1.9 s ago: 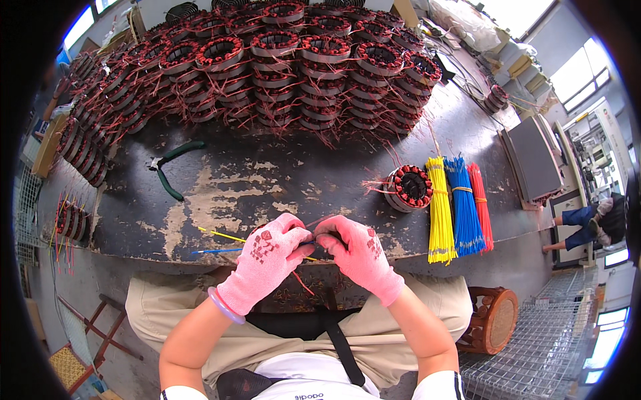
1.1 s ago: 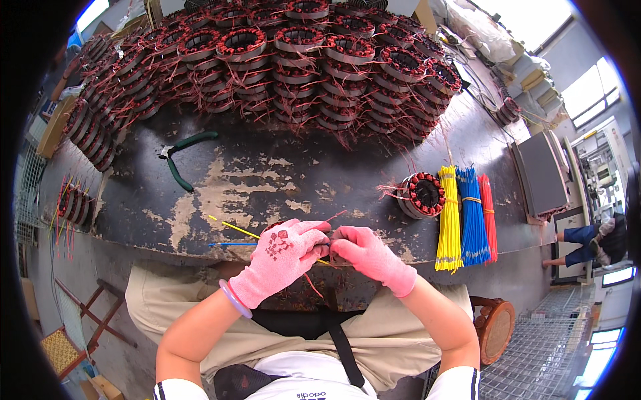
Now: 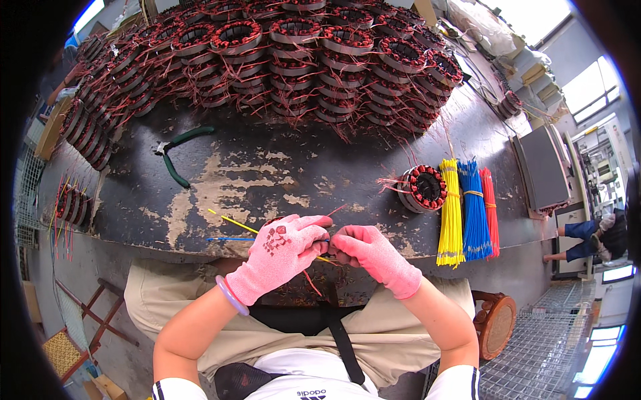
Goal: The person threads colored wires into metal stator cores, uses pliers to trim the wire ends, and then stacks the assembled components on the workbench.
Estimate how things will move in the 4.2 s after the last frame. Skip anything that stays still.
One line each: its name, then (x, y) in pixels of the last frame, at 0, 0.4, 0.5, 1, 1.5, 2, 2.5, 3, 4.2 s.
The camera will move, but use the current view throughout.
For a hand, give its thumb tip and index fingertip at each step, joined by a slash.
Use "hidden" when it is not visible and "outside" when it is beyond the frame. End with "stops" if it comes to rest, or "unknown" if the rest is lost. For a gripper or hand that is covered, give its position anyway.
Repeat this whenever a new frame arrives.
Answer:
stator core with colored lead wires: (281, 241) (283, 240) (282, 240) (289, 243) (296, 246) (280, 238) (281, 240) (280, 239) (279, 244)
right hand: (334, 243)/(333, 250) (331, 240)/(331, 238) (333, 240)/(337, 239) (339, 248)/(339, 248) (349, 261)/(357, 264) (351, 259)/(356, 245) (340, 255)/(341, 246) (334, 244)/(334, 254) (433, 234)/(439, 223)

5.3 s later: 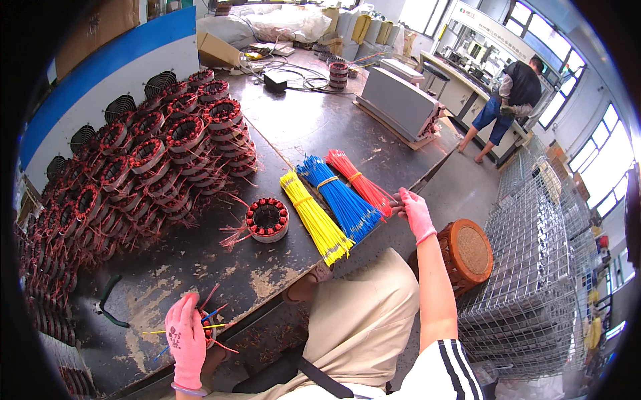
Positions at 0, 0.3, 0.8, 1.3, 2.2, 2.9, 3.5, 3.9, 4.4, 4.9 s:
red lead wire: hidden (369, 188) (210, 326) (186, 328) (175, 342) (178, 336) stops
left hand: (194, 314)/(194, 298) (196, 313)/(195, 297) (248, 323)/(245, 311) (198, 306)/(193, 294) (208, 315)/(206, 307) (220, 317)/(215, 308) stops
right hand: (398, 190)/(394, 197) (397, 199)/(399, 201) (288, 315)/(287, 301) (219, 303)/(222, 300) (223, 300)/(217, 296) (227, 307)/(216, 287) (233, 311)/(216, 299) (224, 304)/(226, 296) (235, 307)/(231, 304) (226, 302)/(231, 296)

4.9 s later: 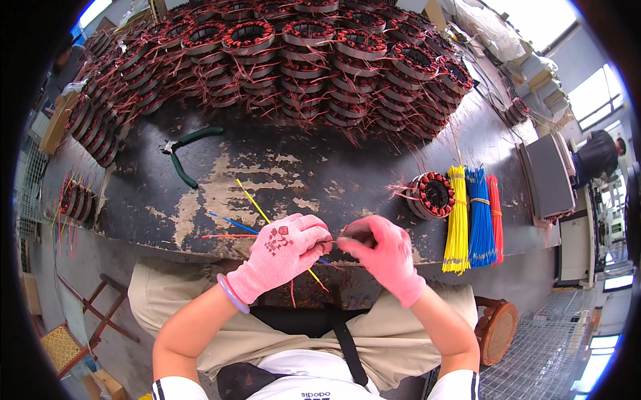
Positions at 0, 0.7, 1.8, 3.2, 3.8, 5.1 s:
stator core with colored lead wires: (283, 249) (285, 248) (284, 248) (296, 252) (298, 254) (251, 206)
red lead wire: (254, 236) (256, 235) (255, 234) hidden hidden (266, 199)
green-handled cutting pliers: (182, 151) (182, 151) (182, 151) (182, 151) (202, 142) (321, 236)
left hand: (321, 249)/(324, 242) (322, 248)/(325, 242) (322, 249)/(323, 244) (313, 269)/(310, 220) (321, 267)/(320, 217) (253, 238)/(265, 183)
right hand: (341, 240)/(349, 236) (336, 246)/(340, 240) (339, 248)/(341, 248) (204, 188)/(217, 141) (205, 155)/(226, 134) (322, 236)/(309, 243)

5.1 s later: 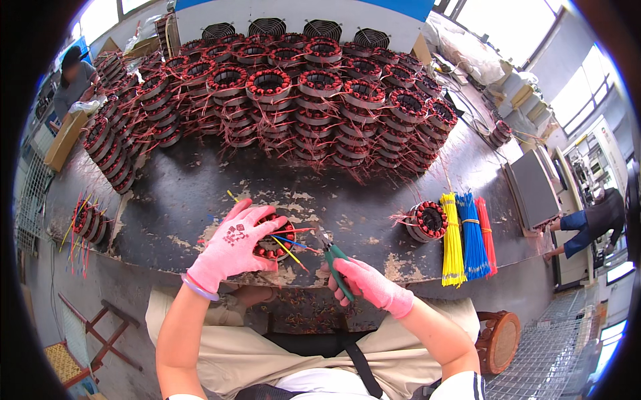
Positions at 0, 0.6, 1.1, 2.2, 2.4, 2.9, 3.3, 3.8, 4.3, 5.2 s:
stator core with colored lead wires: (272, 238) (275, 239) (275, 238) (274, 238) (275, 238) (277, 238) (196, 241) (168, 240) (165, 243) (81, 208)
red lead wire: (285, 232) (282, 229) (274, 222) (268, 221) (268, 220) (271, 218) (194, 228) (166, 230) (162, 228) (92, 223)
green-handled cutting pliers: (335, 262) (342, 262) (350, 262) (346, 264) (341, 261) (343, 257) (283, 212) (237, 183) stops
left hand: (273, 267)/(284, 218) (274, 266)/(279, 216) (286, 264)/(269, 217) (290, 261)/(261, 223) (290, 260)/(263, 224) (293, 260)/(263, 220) (211, 263)/(190, 223) (186, 255)/(162, 226) (183, 260)/(157, 226) (94, 217)/(75, 199)
right hand: (337, 262)/(323, 270) (347, 264)/(330, 275) (353, 262)/(334, 273) (354, 258)/(333, 275) (348, 256)/(329, 274) (345, 256)/(332, 269) (283, 231)/(298, 192) (235, 197)/(246, 168) (308, 210)/(306, 181) (310, 263)/(303, 236)

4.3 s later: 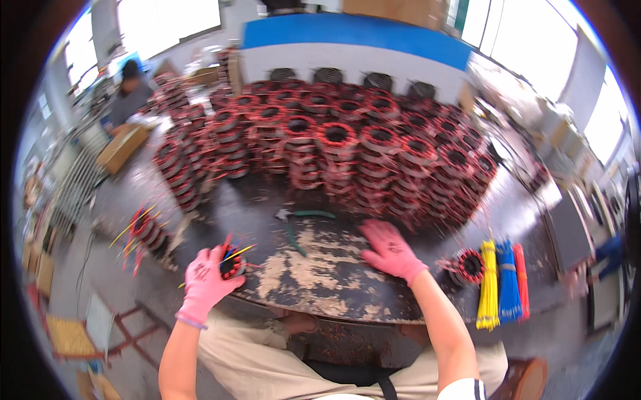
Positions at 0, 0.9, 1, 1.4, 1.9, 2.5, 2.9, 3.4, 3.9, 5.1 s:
stator core with colored lead wires: (226, 264) (144, 213) stops
red lead wire: (223, 250) (149, 229) (148, 231) hidden hidden hidden hidden (138, 242) stops
stator core with red windings: (469, 266) (469, 266) (469, 266) (469, 266) (469, 267) (389, 291) (387, 298) (385, 297) (376, 301) (376, 301)
left hand: (241, 282)/(220, 248) (153, 225)/(135, 203) (155, 227)/(134, 204) (151, 214)/(142, 199) (364, 321)/(371, 305) (388, 311)/(397, 292) (387, 324)/(388, 307) (391, 319)/(391, 303) (230, 209)/(208, 205) (198, 186)/(172, 190)
right hand: (364, 254)/(364, 228) (360, 301)/(357, 276) (359, 302)/(356, 278) (433, 293)/(439, 275) (458, 289)/(465, 276) (477, 308)/(485, 307) (488, 324)/(485, 333) (506, 329)/(506, 334) (506, 327)/(517, 319) (490, 305)/(496, 292)

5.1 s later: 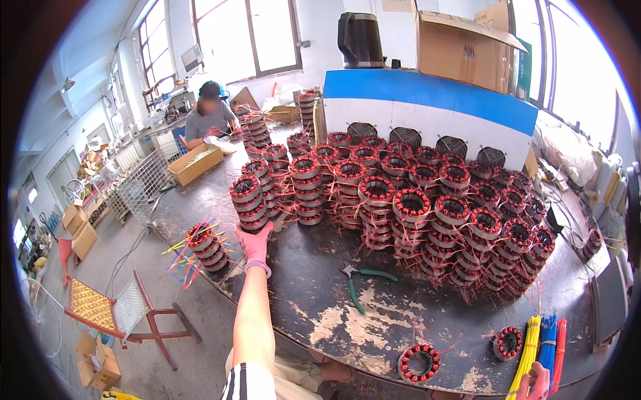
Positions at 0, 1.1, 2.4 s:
tall stack of stator cores: (250, 204) (272, 209) (305, 209)
left hand: (270, 222)/(243, 219) (294, 236)/(267, 218) (324, 233)/(286, 221)
right hand: (525, 377)/(535, 364) (522, 379)/(530, 365) (520, 394)/(529, 380)

